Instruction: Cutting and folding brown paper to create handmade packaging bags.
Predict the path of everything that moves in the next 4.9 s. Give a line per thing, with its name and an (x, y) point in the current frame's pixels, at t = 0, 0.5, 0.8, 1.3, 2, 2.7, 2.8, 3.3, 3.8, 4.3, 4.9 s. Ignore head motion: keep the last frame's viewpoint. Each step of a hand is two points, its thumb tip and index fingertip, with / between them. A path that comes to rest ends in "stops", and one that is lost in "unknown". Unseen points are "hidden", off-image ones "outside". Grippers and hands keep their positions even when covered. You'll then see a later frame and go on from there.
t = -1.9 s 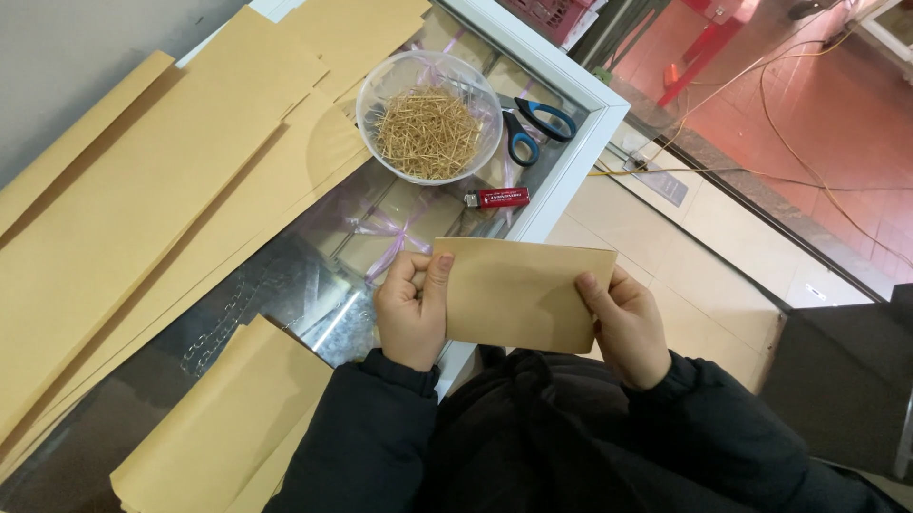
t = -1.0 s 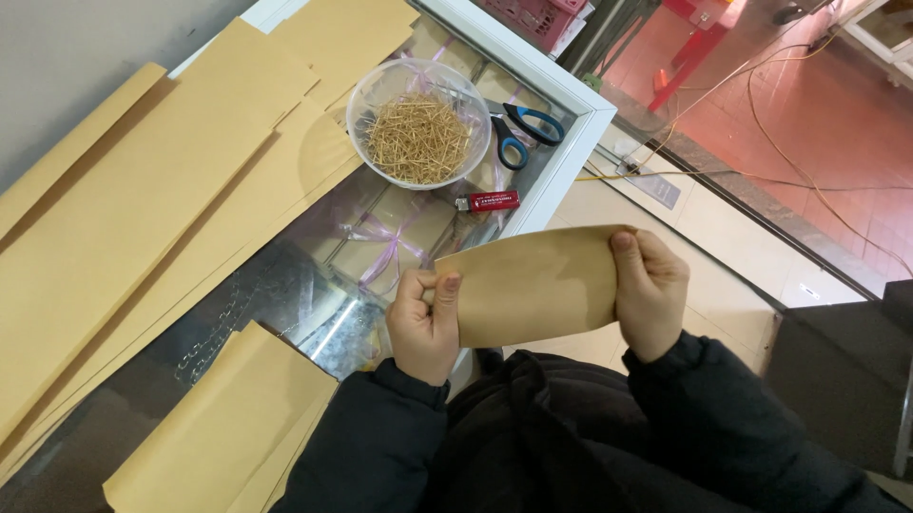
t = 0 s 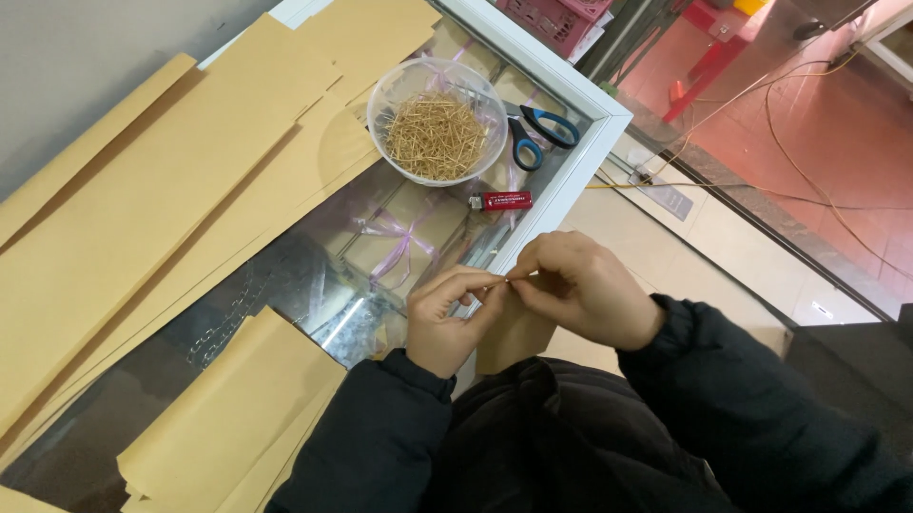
folded brown paper piece: (514, 328) (532, 324) (544, 316) (546, 319) (553, 330) (613, 300) (643, 254) (545, 203) (383, 121) (364, 96) (368, 79)
left hand: (507, 285)/(506, 282) (519, 295)/(519, 293) (526, 300)/(527, 299) (520, 302)/(517, 299) (507, 319)/(508, 318) (501, 305)/(512, 300) (486, 296)/(496, 292) (621, 254)/(595, 251) (455, 113)/(415, 109) (428, 84)/(403, 90) (446, 68)/(410, 60)
right hand: (513, 286)/(510, 281) (567, 288)/(566, 287) (594, 282)/(595, 276) (574, 295)/(582, 290) (643, 286)/(643, 278) (653, 276)/(641, 272) (697, 236)/(692, 229) (647, 197)/(637, 200) (567, 151)/(565, 132) (530, 155)/(540, 153) (555, 180)/(535, 113)

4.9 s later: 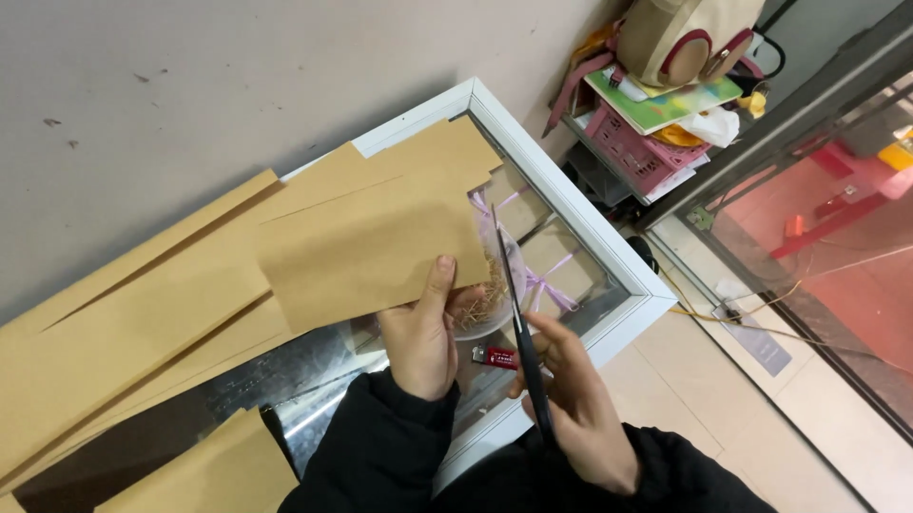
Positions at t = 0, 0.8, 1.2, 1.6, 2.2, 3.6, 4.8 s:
folded brown paper piece: (374, 254) (376, 255) (376, 255) (370, 257) (370, 259) (367, 265) (385, 277)
black and blue scissors: (524, 339) (501, 339) (501, 340) (496, 338) (492, 340) (490, 343) (496, 334)
left hand: (444, 260)/(422, 237) (449, 275)/(429, 254) (452, 272)/(438, 255) (445, 274)/(423, 251) (442, 273)/(408, 246) (437, 273)/(405, 248) (453, 291)/(428, 267)
right hand: (521, 393)/(525, 314) (484, 409)/(506, 323) (481, 411)/(504, 326) (478, 409)/(501, 325) (476, 406)/(494, 327) (482, 397)/(495, 330) (482, 387)/(498, 325)

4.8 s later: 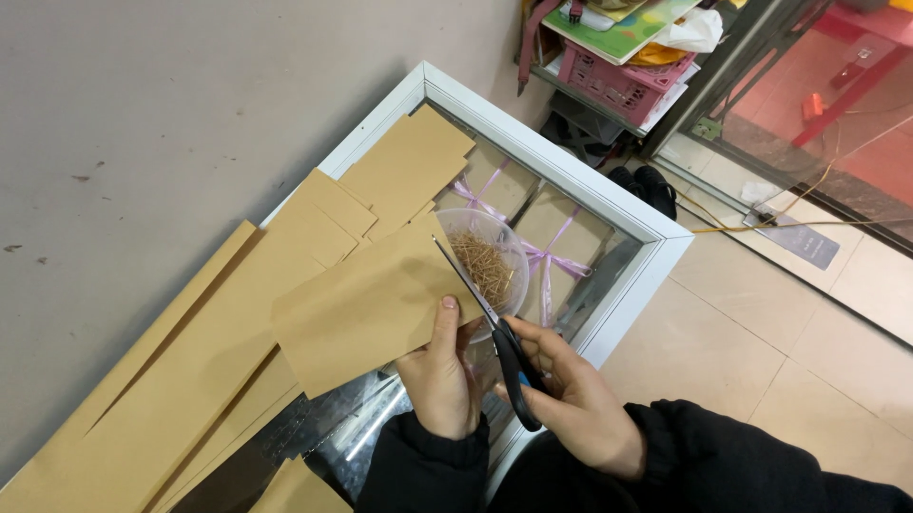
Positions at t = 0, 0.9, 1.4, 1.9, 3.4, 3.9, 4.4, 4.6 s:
folded brown paper piece: (374, 305) (379, 304) (378, 306) (390, 310) (299, 417) outside outside outside
black and blue scissors: (501, 332) (502, 331) (501, 331) (501, 328) (569, 274) (562, 234) (561, 249) (561, 249)
left hand: (446, 301)/(416, 281) (454, 305)/(431, 283) (453, 305)/(429, 283) (463, 309)/(427, 285) (343, 389)/(330, 369) outside outside outside
right hand: (500, 391)/(501, 322) (497, 389)/(504, 321) (499, 390)/(502, 320) (498, 387)/(502, 319) (576, 313)/(568, 266) (573, 267)/(575, 220) (523, 282)/(518, 243) (510, 343)/(496, 325)

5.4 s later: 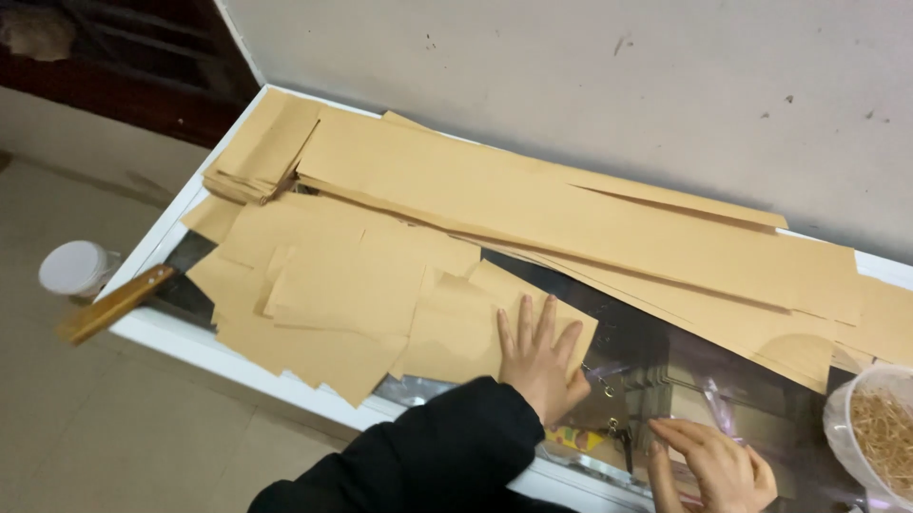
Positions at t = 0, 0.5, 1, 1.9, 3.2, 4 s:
folded brown paper piece: (471, 336) (492, 340) stops
long brown paper strip: (528, 211) (528, 211) (515, 218) (564, 360) (634, 439) (675, 499)
left hand: (582, 371)/(578, 320) (592, 377)/(608, 361) (588, 370)/(596, 340) (553, 344)/(558, 328) (673, 421)/(673, 425) outside
right hand: (658, 438)/(649, 425) (589, 242)/(593, 234) (543, 248)/(554, 212) (617, 401)/(610, 379) outside outside

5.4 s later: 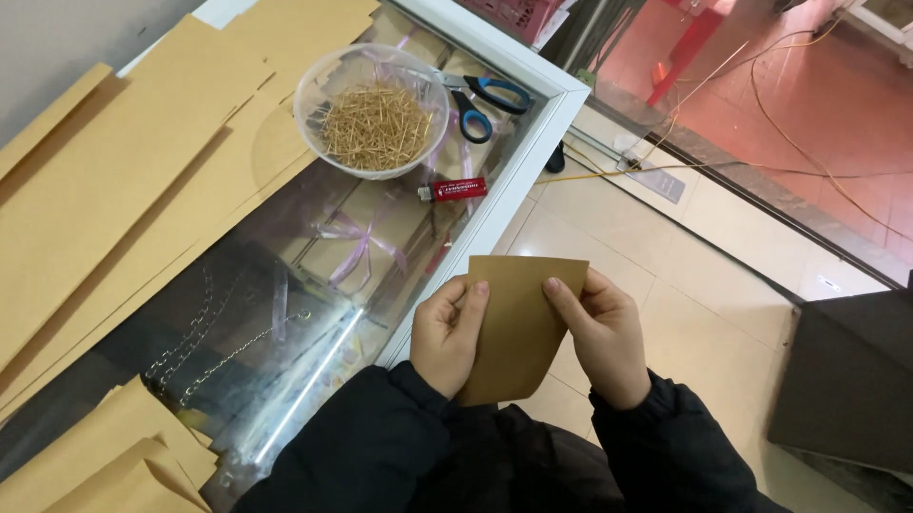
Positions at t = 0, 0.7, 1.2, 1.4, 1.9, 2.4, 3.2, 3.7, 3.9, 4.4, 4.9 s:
long brown paper strip: (516, 325) (518, 319) (523, 336) (514, 350) (530, 347) (639, 321) (676, 315) (637, 311) (616, 309) (572, 340) (524, 338)
left hand: (478, 283)/(500, 292) (485, 289)/(506, 297) (497, 301)/(506, 331) (507, 298)/(516, 328) (527, 327)/(534, 323) (532, 348)/(530, 361) (514, 313)/(508, 316) (483, 294)/(477, 302) (478, 294)/(473, 295) (511, 304)/(505, 297) (519, 312)/(522, 306)
right hand: (547, 281)/(540, 277) (561, 273)/(548, 270) (555, 287)/(556, 268) (528, 292)/(524, 278) (560, 282)/(555, 283) (842, 238)/(833, 238) (906, 269)/(891, 269) (824, 262)/(816, 262) (780, 260)/(772, 258) (654, 267)/(661, 244) (546, 295)/(541, 302)

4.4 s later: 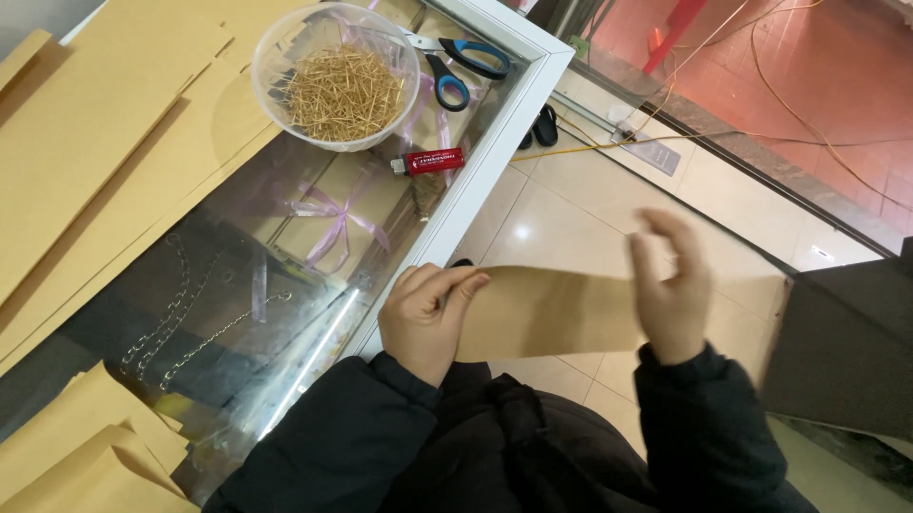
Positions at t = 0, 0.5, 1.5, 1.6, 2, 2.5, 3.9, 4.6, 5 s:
long brown paper strip: (549, 313) (500, 312) (502, 303) (501, 304) (501, 308) (495, 317) (515, 319) (528, 306) (581, 279)
left hand: (486, 277)/(480, 271) (494, 286)/(497, 280) (495, 289)/(501, 282) (494, 288)/(499, 282) (501, 297)/(501, 297) (492, 307)/(495, 310) (483, 306)/(488, 305) (483, 299)/(480, 301) (461, 284)/(468, 284)
right hand: (636, 236)/(643, 212) (522, 268)/(517, 275) (528, 277)/(522, 277) (524, 277)/(519, 275) (509, 288)/(509, 293) (513, 295)/(515, 303) (543, 276)/(548, 286) (585, 264)/(582, 281) (698, 237)/(687, 251)

